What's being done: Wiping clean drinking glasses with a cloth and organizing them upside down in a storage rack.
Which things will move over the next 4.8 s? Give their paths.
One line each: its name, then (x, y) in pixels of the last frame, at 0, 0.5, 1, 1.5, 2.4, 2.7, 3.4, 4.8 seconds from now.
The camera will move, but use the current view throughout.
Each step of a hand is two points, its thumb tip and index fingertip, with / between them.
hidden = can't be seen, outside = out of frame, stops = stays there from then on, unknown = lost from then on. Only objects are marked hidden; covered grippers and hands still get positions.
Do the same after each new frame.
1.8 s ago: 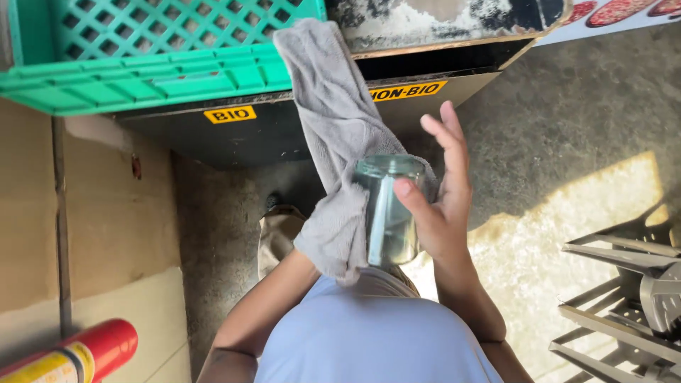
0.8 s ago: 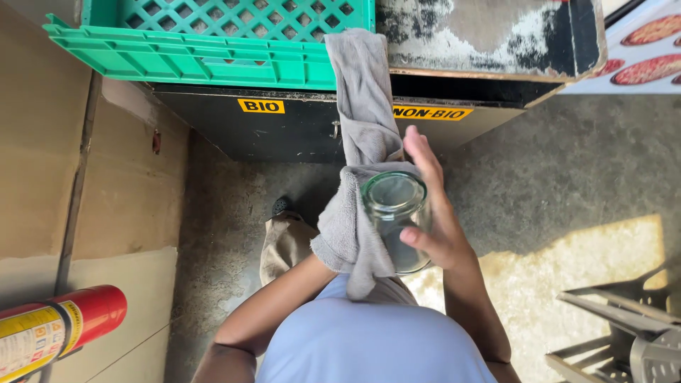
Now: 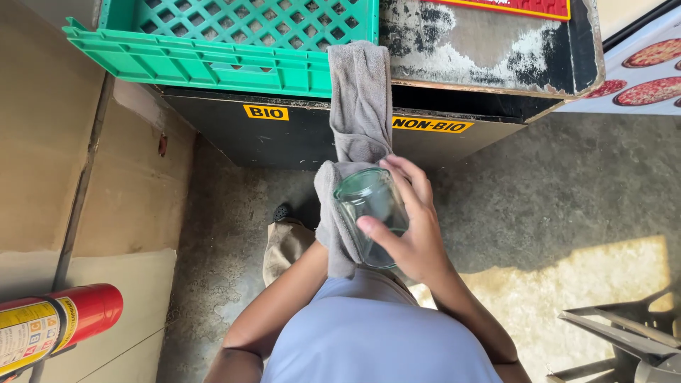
gray cloth: (353, 149) (339, 135) (268, 116) (220, 22) outside outside outside outside
clear drinking glass: (372, 215) (344, 173) (310, 90) outside outside outside outside hidden
left hand: (370, 202)/(379, 186) (354, 182)/(360, 164) (312, 108)/(314, 88) (260, 3)/outside outside outside outside (220, 24)/(203, 1)
right hand: (361, 226)/(387, 165) (322, 225)/(374, 134) (284, 114)/(317, 29) outside outside outside outside outside

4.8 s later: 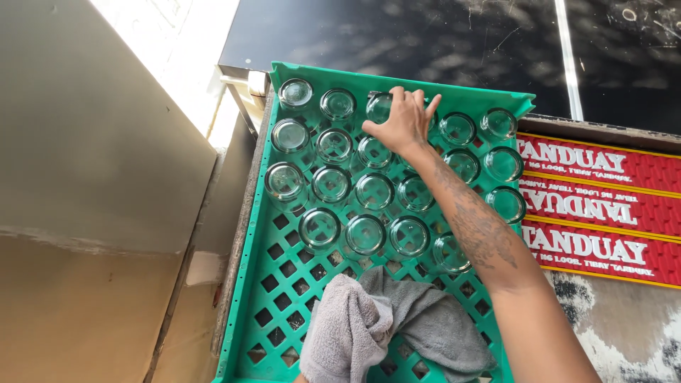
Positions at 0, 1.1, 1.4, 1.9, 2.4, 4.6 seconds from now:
gray cloth: (367, 324) (372, 343) (365, 345) (385, 366) (364, 352) (386, 346)
clear drinking glass: (381, 109) (423, 323) (419, 336) (446, 337) (415, 332) (424, 323)
left hand: outside/(366, 369) (408, 340)/(396, 322) (405, 338)/(389, 328) (414, 360)/(418, 343) (390, 338)/(384, 329) (424, 357)/(406, 315)
right hand: (366, 126)/(393, 95) (437, 371)/(457, 289) outside/(441, 298) (499, 382)/(470, 294) outside/(447, 299) unknown

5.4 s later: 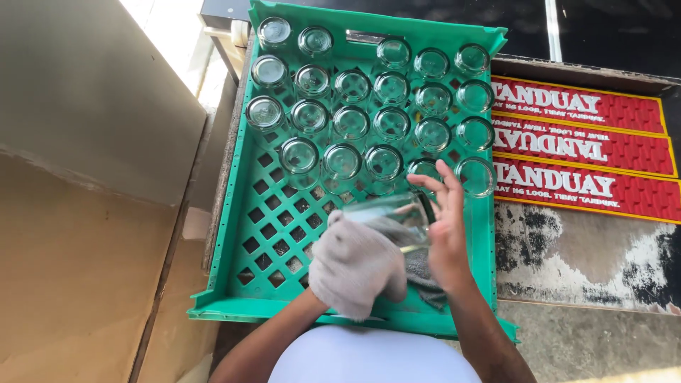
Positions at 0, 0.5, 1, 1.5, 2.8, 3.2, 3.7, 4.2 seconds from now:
gray cloth: (356, 266) (344, 250) (331, 239) (362, 254) (353, 238) (332, 228) (345, 250) (331, 229)
clear drinking glass: (392, 221) (367, 202) (327, 179) (393, 214) (409, 209) (414, 213) (393, 238) (391, 254)
left hand: (389, 274)/(394, 240) (335, 221)/(337, 215) (343, 219)/(327, 194) (401, 256)/(395, 227) (382, 231)/(370, 212) (379, 220)/(379, 202) (369, 205)/(379, 194) (349, 195)/(359, 198)
right hand: (441, 217)/(437, 166) (352, 280)/(349, 264) (421, 246)/(415, 225) (438, 208)/(418, 169) (407, 232)/(455, 177) (397, 242)/(452, 169) (417, 231)/(439, 170) (389, 246)/(385, 186)

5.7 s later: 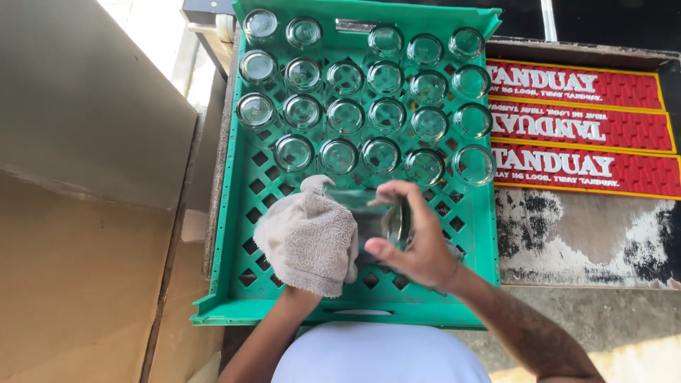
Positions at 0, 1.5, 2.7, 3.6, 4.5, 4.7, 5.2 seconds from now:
gray cloth: (309, 239) (317, 212) (336, 232) (329, 255) (343, 235) (348, 271) (351, 275)
clear drinking glass: (370, 223) (335, 47) (343, 40) stops
clear drinking glass: (304, 35) (304, 35) (444, 173) (397, 232) (410, 222) (412, 227) (416, 226)
left hand: (354, 242)/(344, 231) (349, 251)/(342, 232) (369, 220)/(353, 218) (370, 258)/(379, 220) (402, 260)/(418, 228) (404, 288)/(425, 234) (391, 274)/(399, 213)
right hand: (368, 244)/(387, 180) (310, 66)/(335, 20) (471, 190)/(484, 113) (417, 263)/(424, 185) (449, 236)/(405, 178) (425, 263)/(412, 181) (441, 240)/(408, 184)

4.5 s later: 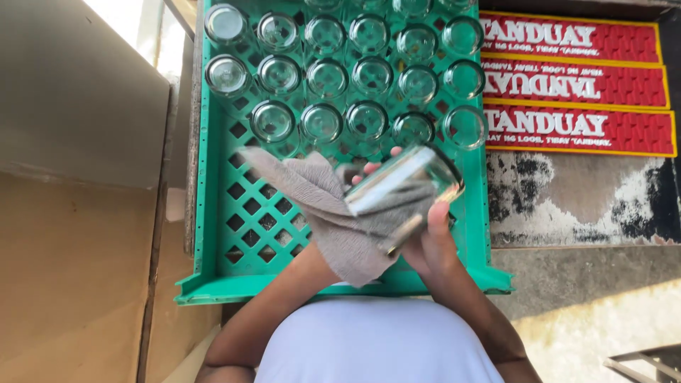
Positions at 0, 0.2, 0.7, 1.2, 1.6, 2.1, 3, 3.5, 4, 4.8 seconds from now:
gray cloth: (335, 213) (341, 250) (344, 254) (335, 212) (334, 214) (318, 216) (357, 205) (330, 232) (337, 218) (320, 238)
clear drinking glass: (404, 197) (407, 202) (411, 201) (421, 201) (384, 226) (364, 188) (398, 175) (390, 201) (391, 183) (340, 171)
left hand: (397, 236)/(413, 202) (400, 265)/(420, 209) (386, 251)/(393, 188) (368, 223)/(358, 163) (359, 180)/(362, 152) (364, 169)/(378, 164) (386, 218)/(391, 212) (368, 215)/(365, 189) (380, 222)/(365, 168) (338, 164)/(326, 140)
right hand: (446, 212)/(398, 151) (421, 240)/(405, 153) (438, 215)/(402, 156) (386, 248)/(445, 164) (404, 231)/(372, 179) (361, 224)/(403, 162) (406, 165)/(427, 123) (405, 240)/(399, 132) (381, 222)/(435, 129) (412, 214)/(405, 197)

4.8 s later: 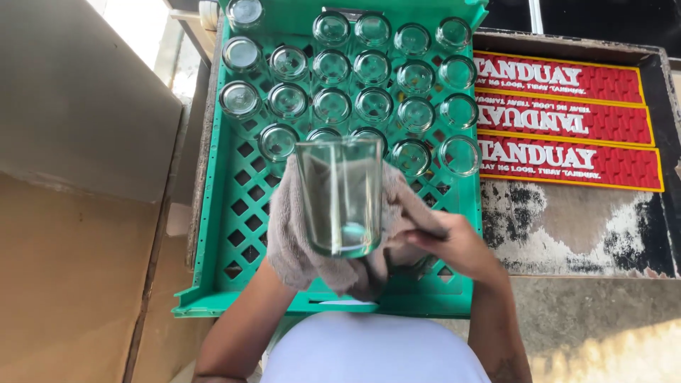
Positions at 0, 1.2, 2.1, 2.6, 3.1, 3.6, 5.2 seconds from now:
gray cloth: (319, 261) (340, 227) (338, 227) (328, 226) (335, 237) (324, 222) hidden
clear drinking glass: (340, 197) (381, 204) (380, 208) (375, 209) (381, 220) (372, 200) (280, 27)
left hand: (339, 190)/(328, 167) (367, 213)/(348, 179) (353, 188)/(359, 161) (362, 205)/(361, 178) (376, 243)/(360, 188) (370, 237)/(349, 194) unknown
right hand: (410, 240)/(403, 223) (452, 189)/(407, 138) (426, 197)/(399, 157) (390, 241)/(424, 162) (381, 254)/(430, 171) (376, 251)/(412, 171) (274, 52)/(283, 6)

